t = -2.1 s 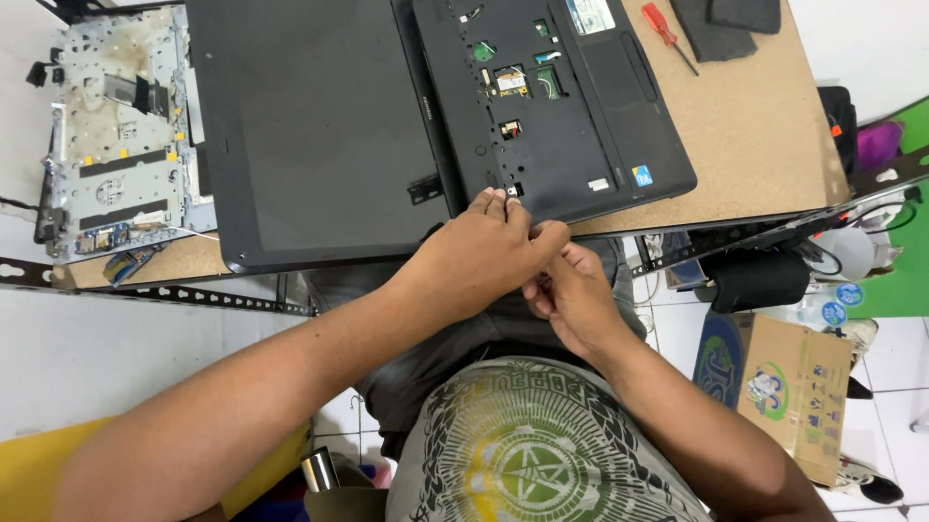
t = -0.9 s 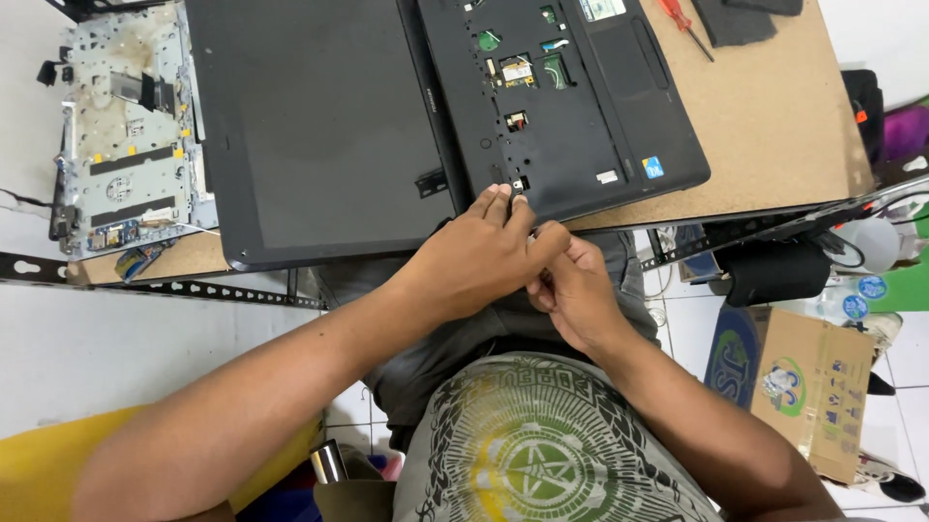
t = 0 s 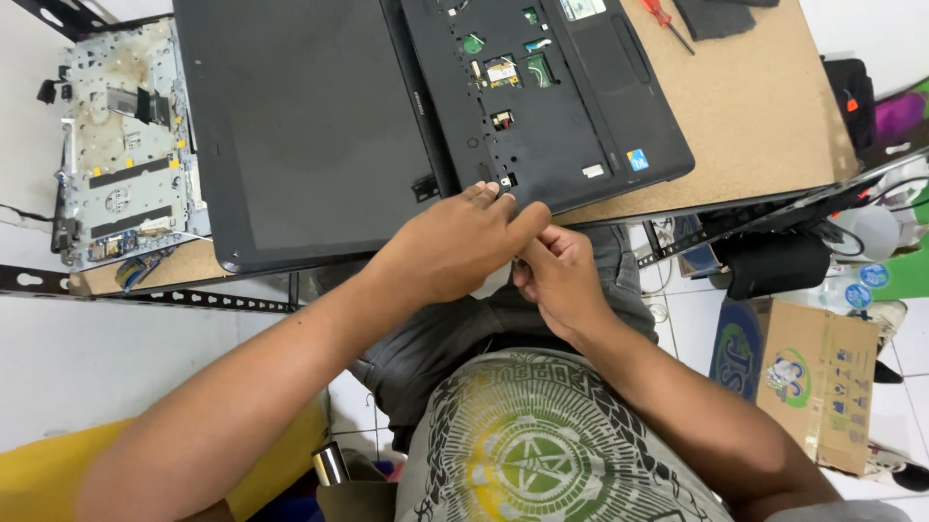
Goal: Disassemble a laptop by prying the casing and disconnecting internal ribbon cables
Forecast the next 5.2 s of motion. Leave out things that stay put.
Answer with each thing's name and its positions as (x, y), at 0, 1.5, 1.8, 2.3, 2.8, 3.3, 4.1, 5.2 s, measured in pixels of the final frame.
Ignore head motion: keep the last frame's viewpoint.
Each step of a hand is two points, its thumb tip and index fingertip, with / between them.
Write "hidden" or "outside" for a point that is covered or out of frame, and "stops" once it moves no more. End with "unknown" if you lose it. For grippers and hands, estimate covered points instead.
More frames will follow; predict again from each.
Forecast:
thin metal pry blade: hidden (590, 193) (593, 186) (604, 185) stops
flat light gray pry card: (493, 281) hidden (462, 295) (459, 290) (463, 301) (465, 296) hidden hidden
left hand: (491, 237)/(522, 216) (516, 227)/(523, 209) (488, 222)/(499, 201) (485, 216)/(475, 243) (506, 228)/(491, 260) (505, 224)/(500, 239) (496, 230)/(518, 207) (499, 236)/(523, 210)
right hand: (509, 233)/(509, 253) (573, 190)/(576, 195) (576, 186)/(577, 191) (586, 185)/(588, 190) stops

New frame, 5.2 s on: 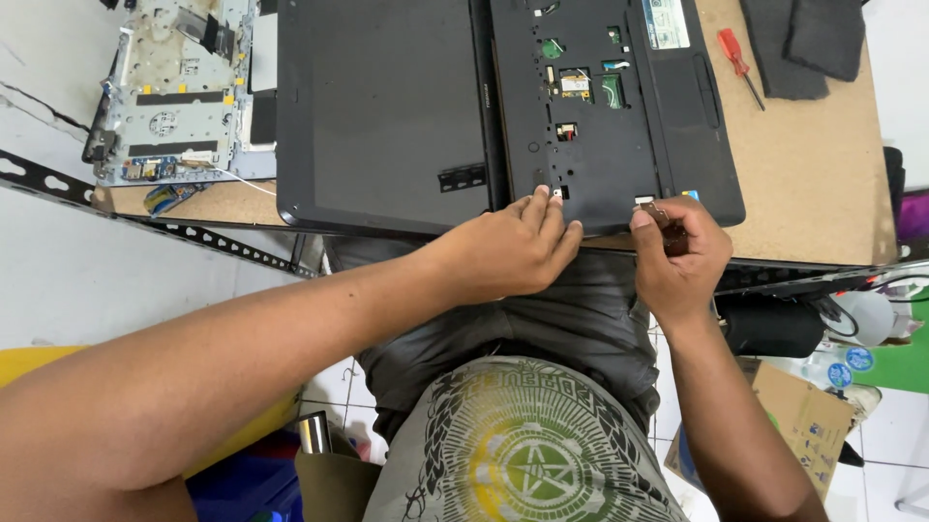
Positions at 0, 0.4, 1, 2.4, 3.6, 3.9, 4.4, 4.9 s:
thin metal pry blade: (658, 215) (655, 216) (633, 239) (575, 305) (576, 274) (564, 275) (559, 261) (571, 251)
flat light gray pry card: hidden hidden (504, 294) (517, 280) (534, 278) (535, 278) (527, 284) (526, 282)
left hand: (544, 244)/(575, 224) (543, 246)/(565, 224) (545, 243)/(560, 218) (534, 234)/(549, 220) (533, 227)/(559, 220) (540, 229)/(556, 227) (536, 233)/(546, 233) (533, 234)/(545, 232)
right hand: (642, 208)/(644, 215) (640, 208)/(642, 214) (613, 223)/(615, 224) (560, 258)/(562, 270) (566, 285)/(590, 273) (556, 296)/(567, 273) (552, 263)/(549, 263) (564, 253)/(563, 257)

